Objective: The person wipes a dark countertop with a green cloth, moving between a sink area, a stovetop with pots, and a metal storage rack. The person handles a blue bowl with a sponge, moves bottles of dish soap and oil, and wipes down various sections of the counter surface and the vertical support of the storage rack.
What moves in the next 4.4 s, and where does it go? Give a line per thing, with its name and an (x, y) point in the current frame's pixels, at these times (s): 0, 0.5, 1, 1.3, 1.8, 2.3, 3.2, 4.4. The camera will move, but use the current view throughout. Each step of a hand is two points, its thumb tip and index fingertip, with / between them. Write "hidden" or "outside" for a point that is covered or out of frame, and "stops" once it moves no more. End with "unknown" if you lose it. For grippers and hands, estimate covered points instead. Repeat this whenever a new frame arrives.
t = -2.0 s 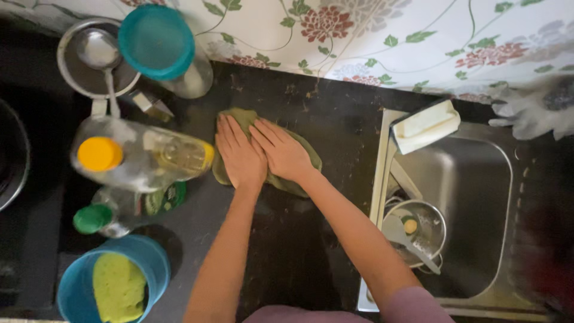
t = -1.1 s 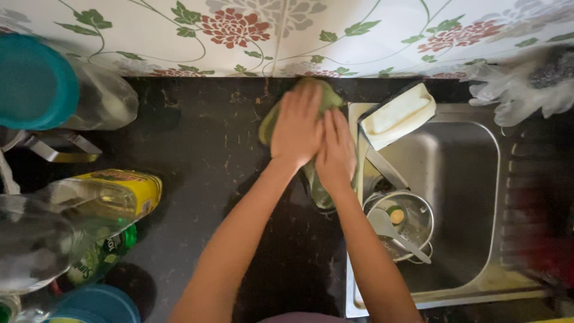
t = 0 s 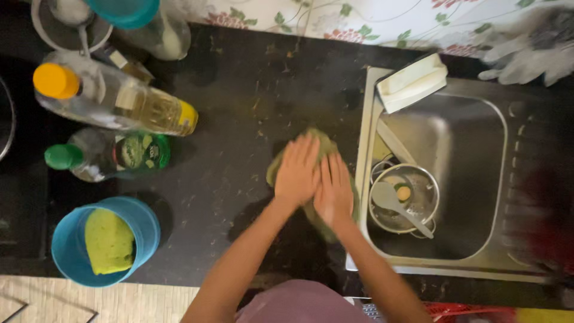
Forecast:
green cloth: (312, 179) (233, 214) (234, 270) (265, 232) (315, 257) (265, 210) (257, 214) (327, 189)
blue bowl with a sponge: (105, 241) (105, 241) (105, 241) (105, 241) (105, 241) (105, 241) (105, 241) (251, 107)
left hand: (318, 168)/(313, 139) (226, 204)/(203, 187) (224, 255)/(202, 240) (267, 212)/(251, 190) (319, 249)/(316, 222) (263, 199)/(249, 175) (175, 244)/(179, 230) (231, 137)/(211, 113)
right hand: (321, 182)/(324, 160) (230, 217)/(224, 195) (232, 273)/(224, 252) (273, 229)/(270, 208) (320, 259)/(326, 239) (266, 207)/(266, 185) (230, 207)/(245, 184) (311, 180)/(336, 160)

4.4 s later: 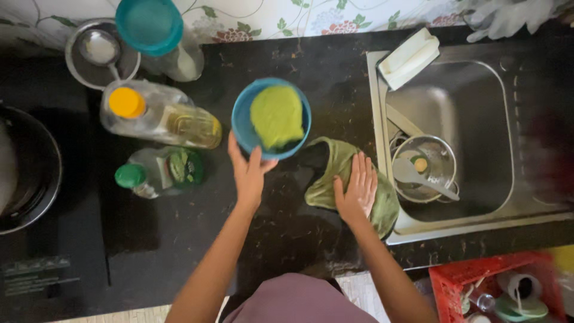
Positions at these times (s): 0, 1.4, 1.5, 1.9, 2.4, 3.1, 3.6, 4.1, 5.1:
green cloth: (353, 184) (336, 179) (324, 185) (287, 229) (299, 229) (291, 235) (341, 227) (327, 229) (175, 269)
blue bowl with a sponge: (271, 118) (303, 128) stops
left hand: (257, 150)/(235, 131) (332, 214)/(324, 184) (323, 225)/(312, 197) (291, 271)/(274, 242) (298, 266)/(290, 231) (297, 267)/(283, 229) (338, 258)/(339, 217) (318, 260)/(316, 227) (175, 306)/(168, 273)
right hand: (336, 178)/(358, 155) (329, 161)/(341, 133) (315, 171)/(320, 144) (274, 222)/(266, 201) (298, 213)/(308, 188) (290, 220)/(293, 195) (348, 211)/(363, 191) (328, 213)/(342, 190) (164, 275)/(162, 249)

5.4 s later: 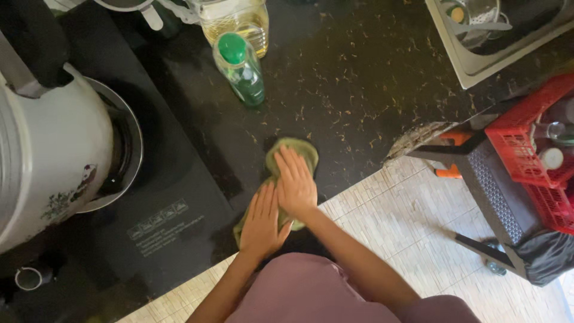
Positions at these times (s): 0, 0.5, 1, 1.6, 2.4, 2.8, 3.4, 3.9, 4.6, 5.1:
green cloth: (280, 190) (250, 127) (238, 101) (243, 125) (251, 156) (270, 202) (251, 213) (233, 147) (286, 189) (227, 231)
left hand: (290, 221)/(274, 189) (271, 160)/(242, 141) (267, 133)/(231, 128) (281, 149)/(245, 147) (279, 182)/(254, 174) (288, 234)/(273, 220) (260, 251)/(243, 227) (255, 189)/(229, 175) (283, 221)/(278, 193) (219, 267)/(216, 242)
right hand: (281, 182)/(278, 155) (231, 120)/(231, 91) (217, 94)/(208, 65) (226, 126)/(206, 102) (222, 166)/(208, 143) (246, 204)/(235, 187) (242, 206)/(240, 187) (211, 138)/(201, 109) (289, 164)/(303, 140) (226, 213)/(236, 188)

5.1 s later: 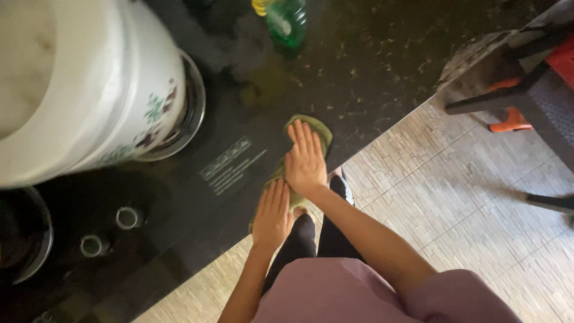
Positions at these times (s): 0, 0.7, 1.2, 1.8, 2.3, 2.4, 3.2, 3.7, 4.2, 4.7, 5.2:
green cloth: (292, 172) (276, 202) (341, 157) (331, 159) (284, 192) (274, 197) (201, 239) (255, 207) (291, 195) (253, 204) (177, 248)
left hand: (291, 210)/(284, 184) (282, 222)/(257, 202) (345, 176)/(323, 148) (338, 181)/(315, 154) (290, 201)/(268, 177) (279, 208)/(257, 185) (212, 245)/(186, 227) (260, 217)/(242, 190) (301, 219)/(288, 191) (245, 219)/(235, 193) (175, 261)/(165, 239)
right hand: (288, 154)/(294, 127) (271, 183)/(280, 159) (342, 132)/(366, 102) (333, 137)/(350, 105) (284, 164)/(294, 138) (272, 171)/(279, 145) (199, 218)/(201, 198) (258, 183)/(266, 159) (306, 179)/(318, 153) (255, 175)/(259, 152) (177, 222)/(183, 204)

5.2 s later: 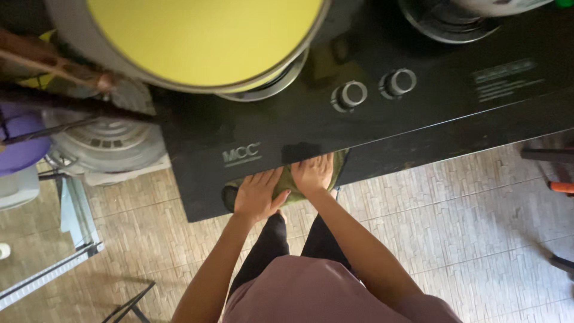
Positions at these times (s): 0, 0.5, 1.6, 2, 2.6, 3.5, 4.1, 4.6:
green cloth: (285, 181) (196, 200) (191, 190) (228, 218) (268, 150) (149, 168) (201, 167) (304, 158)
left hand: (287, 192)/(277, 168) (196, 220)/(181, 191) (184, 210)/(168, 192) (234, 232)/(229, 225) (263, 175)/(258, 144) (147, 188)/(131, 166) (217, 180)/(207, 146) (318, 169)/(328, 141)
right hand: (296, 157)/(309, 143) (197, 180)/(212, 160) (181, 184)/(166, 160) (233, 226)/(221, 209) (267, 140)/(278, 116) (124, 166)/(115, 139) (216, 150)/(218, 124) (331, 150)/(333, 131)

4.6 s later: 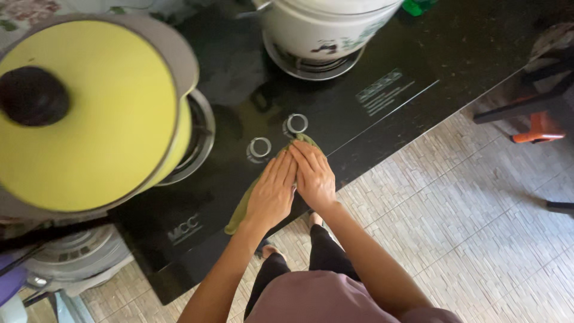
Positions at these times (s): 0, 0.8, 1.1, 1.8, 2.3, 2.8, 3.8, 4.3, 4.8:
green cloth: (276, 179) (374, 114) (388, 99) (361, 135) (352, 132) (386, 119) (418, 83) (411, 73) (406, 64)
left hand: (294, 186)/(293, 157) (392, 121)/(376, 82) (403, 96)/(394, 63) (383, 146)/(383, 108) (363, 123)/(334, 97) (406, 121)/(384, 88) (437, 94)/(408, 61) (440, 70)/(417, 40) (442, 79)/(422, 46)
right hand: (298, 165)/(293, 147) (379, 91)/(377, 65) (401, 66)/(403, 44) (390, 112)/(389, 93) (333, 110)/(317, 92) (390, 92)/(378, 74) (392, 42)/(393, 18) (371, 31)/(370, 16) (396, 18)/(392, 8)

